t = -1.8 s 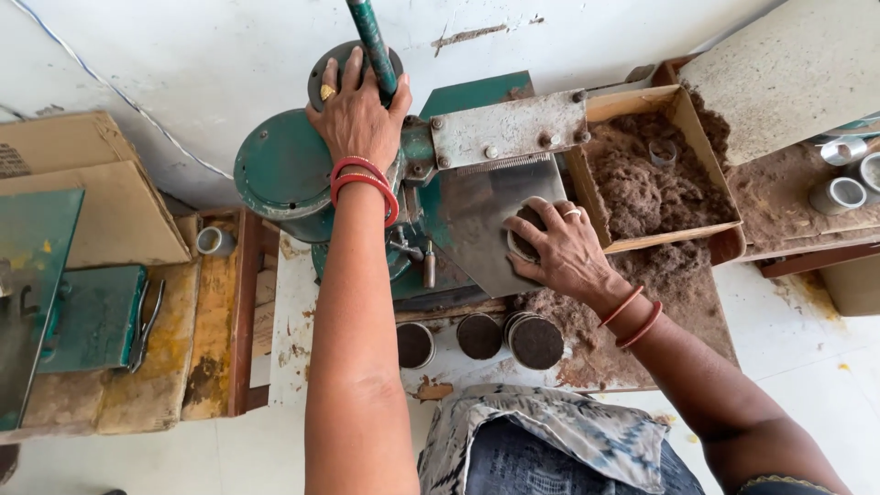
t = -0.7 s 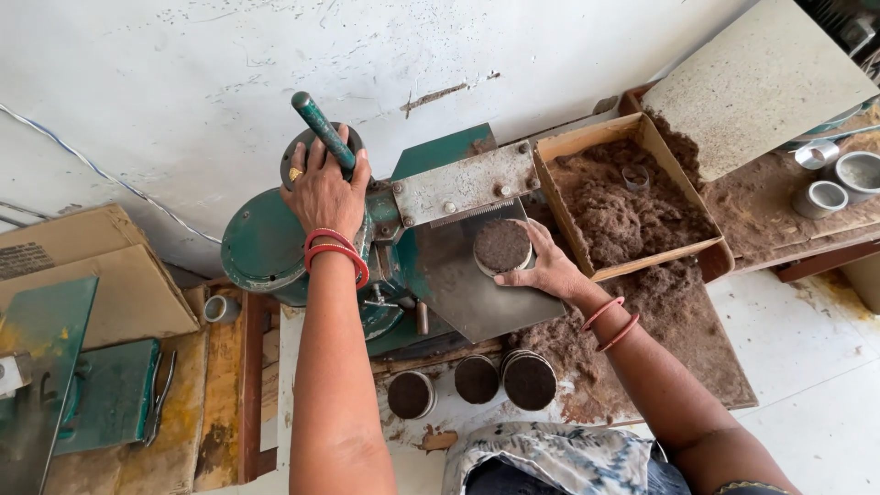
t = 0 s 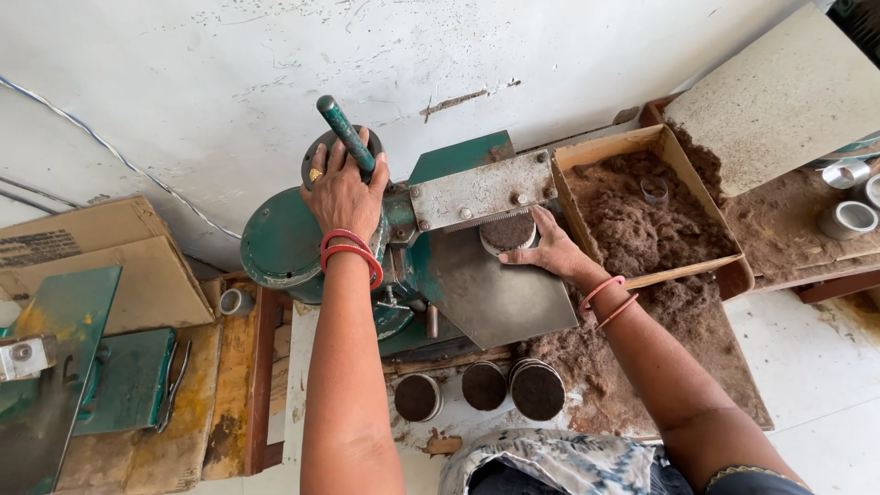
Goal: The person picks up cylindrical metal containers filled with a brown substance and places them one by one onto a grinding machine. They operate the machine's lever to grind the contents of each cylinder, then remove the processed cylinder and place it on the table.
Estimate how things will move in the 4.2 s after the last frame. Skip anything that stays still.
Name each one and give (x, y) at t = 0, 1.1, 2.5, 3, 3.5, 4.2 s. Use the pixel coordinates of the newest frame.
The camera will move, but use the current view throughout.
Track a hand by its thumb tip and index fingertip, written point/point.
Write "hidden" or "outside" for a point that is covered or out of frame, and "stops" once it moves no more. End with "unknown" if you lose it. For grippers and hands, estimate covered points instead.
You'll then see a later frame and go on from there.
metal cylinder filled with brown fibre: (507, 234) (509, 243) (504, 226) (511, 246) (506, 233) (517, 255)
right hand: (504, 261)/(536, 206) (508, 277)/(523, 216) (503, 244)/(524, 203) (517, 274)/(530, 219) (504, 254)/(518, 209) (528, 283)/(529, 224)

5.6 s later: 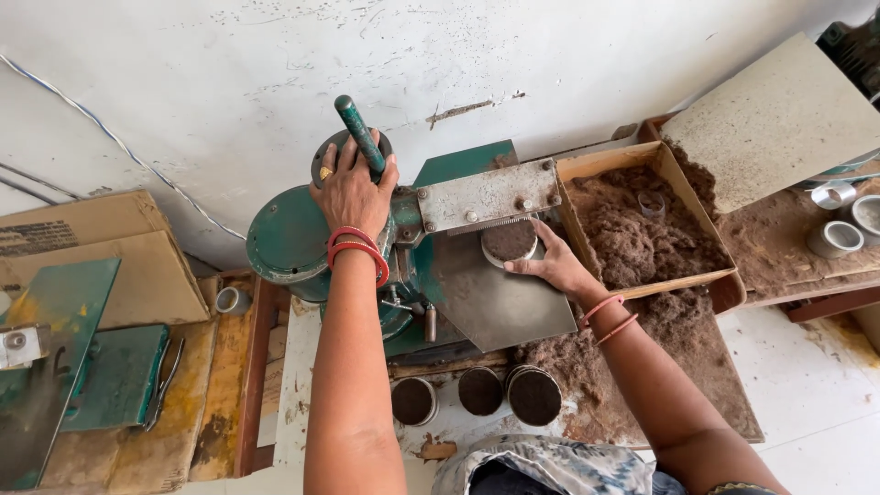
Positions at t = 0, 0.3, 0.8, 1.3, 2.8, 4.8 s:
metal cylinder filled with brown fibre: (509, 242) (503, 227) (519, 259) (506, 230) (526, 264) (430, 378)
metal cylinder filled with brown fibre: (480, 392) (480, 392) (480, 392) (480, 392) (480, 392) (499, 377)
right hand: (507, 267)/(528, 218) (500, 232)/(513, 208) (528, 293)/(532, 232) (501, 241)/(517, 210) (530, 291)/(534, 235) (500, 398)/(474, 368)

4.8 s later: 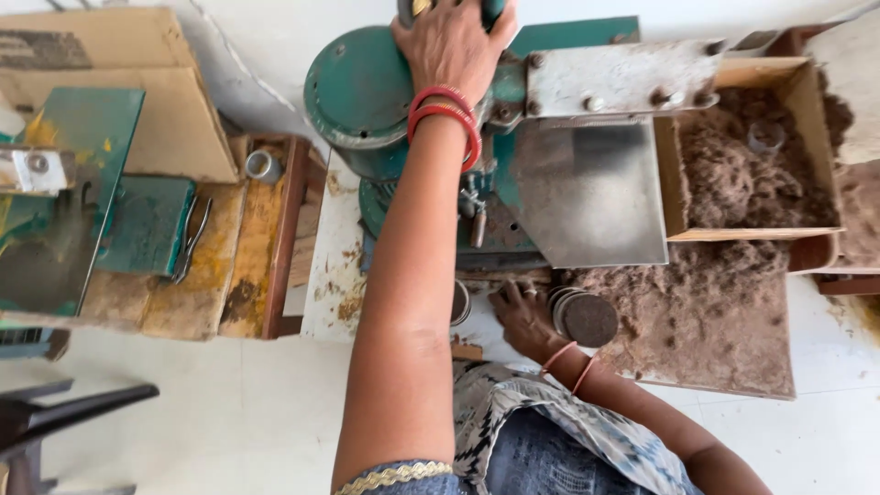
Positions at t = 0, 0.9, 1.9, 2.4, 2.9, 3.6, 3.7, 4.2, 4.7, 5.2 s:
metal cylinder filled with brown fibre: (514, 302) (601, 210) (604, 200) (604, 203) (589, 171) (577, 138) (578, 134) (585, 173) (572, 143) (574, 139)
right hand: (511, 323)/(491, 290) (571, 244)/(595, 162) (575, 230)/(573, 177) (576, 234)/(613, 151) (579, 209)/(607, 144) (573, 160)/(606, 111) (575, 149)/(592, 102) (588, 211)/(600, 142) (574, 165)/(603, 116) (575, 169)/(609, 119)

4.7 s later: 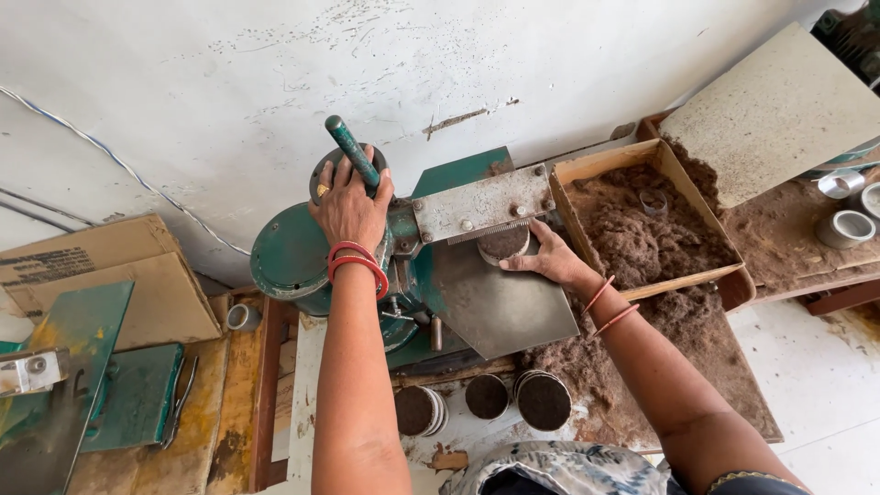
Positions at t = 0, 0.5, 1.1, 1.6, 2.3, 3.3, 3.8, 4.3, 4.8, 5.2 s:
metal cylinder filled with brown fibre: (503, 245) (505, 241) (506, 242) (507, 240) (505, 241) (509, 243) (506, 231) (515, 249) (507, 229) (522, 263)
right hand: (505, 264)/(521, 219) (507, 266)/(528, 220) (505, 262)/(513, 220) (509, 260)/(524, 217) (506, 259)/(512, 218) (510, 266)/(529, 219) (508, 240)/(523, 211) (514, 281)/(524, 226) (502, 232)/(506, 212) (529, 290)/(530, 235)

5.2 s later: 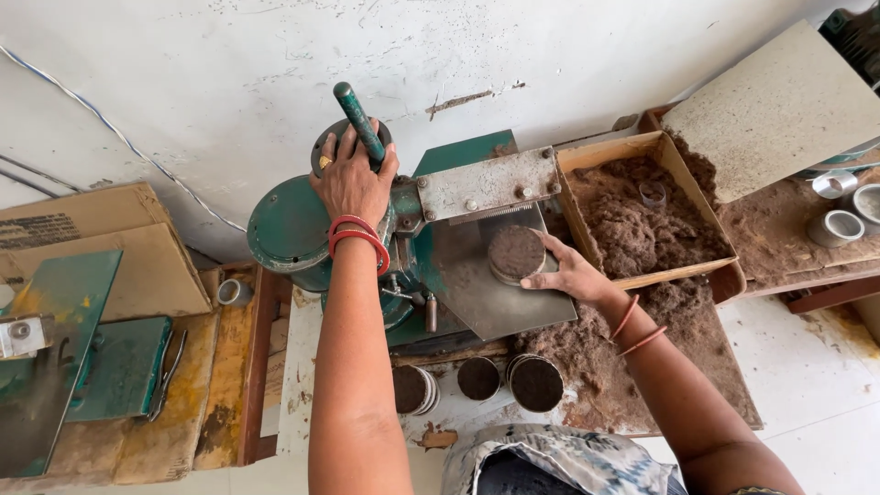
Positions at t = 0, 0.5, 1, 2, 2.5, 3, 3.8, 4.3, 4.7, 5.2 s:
metal cylinder filled with brown fibre: (517, 254) (507, 226) (511, 233) (511, 219) (525, 239) (514, 217) (475, 387) (417, 377) stops
metal cylinder filled with brown fibre: (478, 378) (478, 378) (478, 378) (478, 378) (478, 378) (478, 378) (478, 378) (497, 367) (475, 389) (542, 261)
right hand: (523, 282)/(526, 227) (505, 245)/(521, 204) (510, 258)/(531, 213) (504, 227)/(507, 202) (518, 275)/(525, 218) (505, 221)/(507, 193) (507, 441)/(493, 369) (465, 413)/(454, 348) (475, 420)/(448, 377) (521, 289)/(514, 238)

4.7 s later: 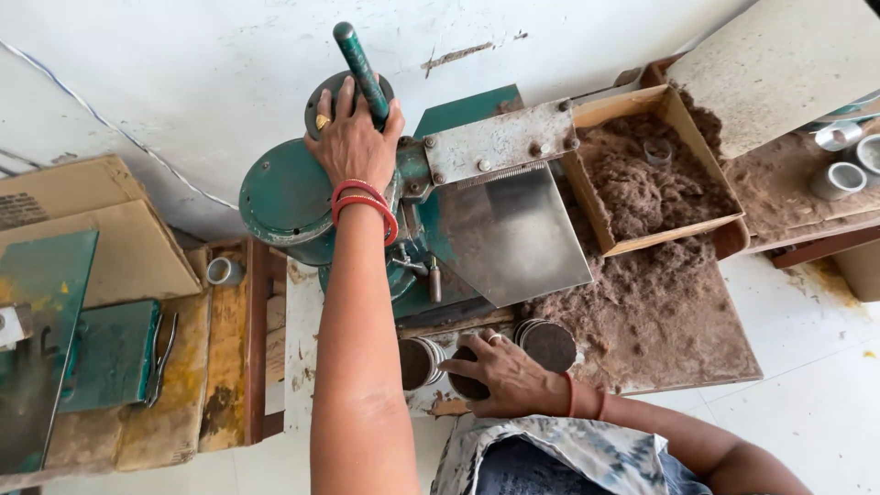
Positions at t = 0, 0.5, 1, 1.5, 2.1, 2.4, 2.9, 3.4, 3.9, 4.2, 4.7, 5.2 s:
metal cylinder filled with brown fibre: (472, 373) (537, 241) (528, 245) (534, 239) (526, 228) (514, 209) (503, 190) (523, 229) (504, 195) (502, 189) (517, 218) (501, 191)
left hand: (396, 109)/(376, 91) (393, 111)/(373, 83) (389, 112)/(369, 86) (388, 115)/(369, 84) (381, 118)/(363, 89) stops
right hand: (473, 404)/(444, 362) (516, 271)/(508, 218) (513, 279)/(498, 227) (514, 265)/(507, 225) (518, 265)/(530, 202) (508, 243)/(525, 183) (495, 201)/(506, 163) (530, 264)/(532, 197) (500, 213)/(526, 171) (496, 192)/(499, 168) (526, 255)/(526, 193) (499, 204)/(507, 172)

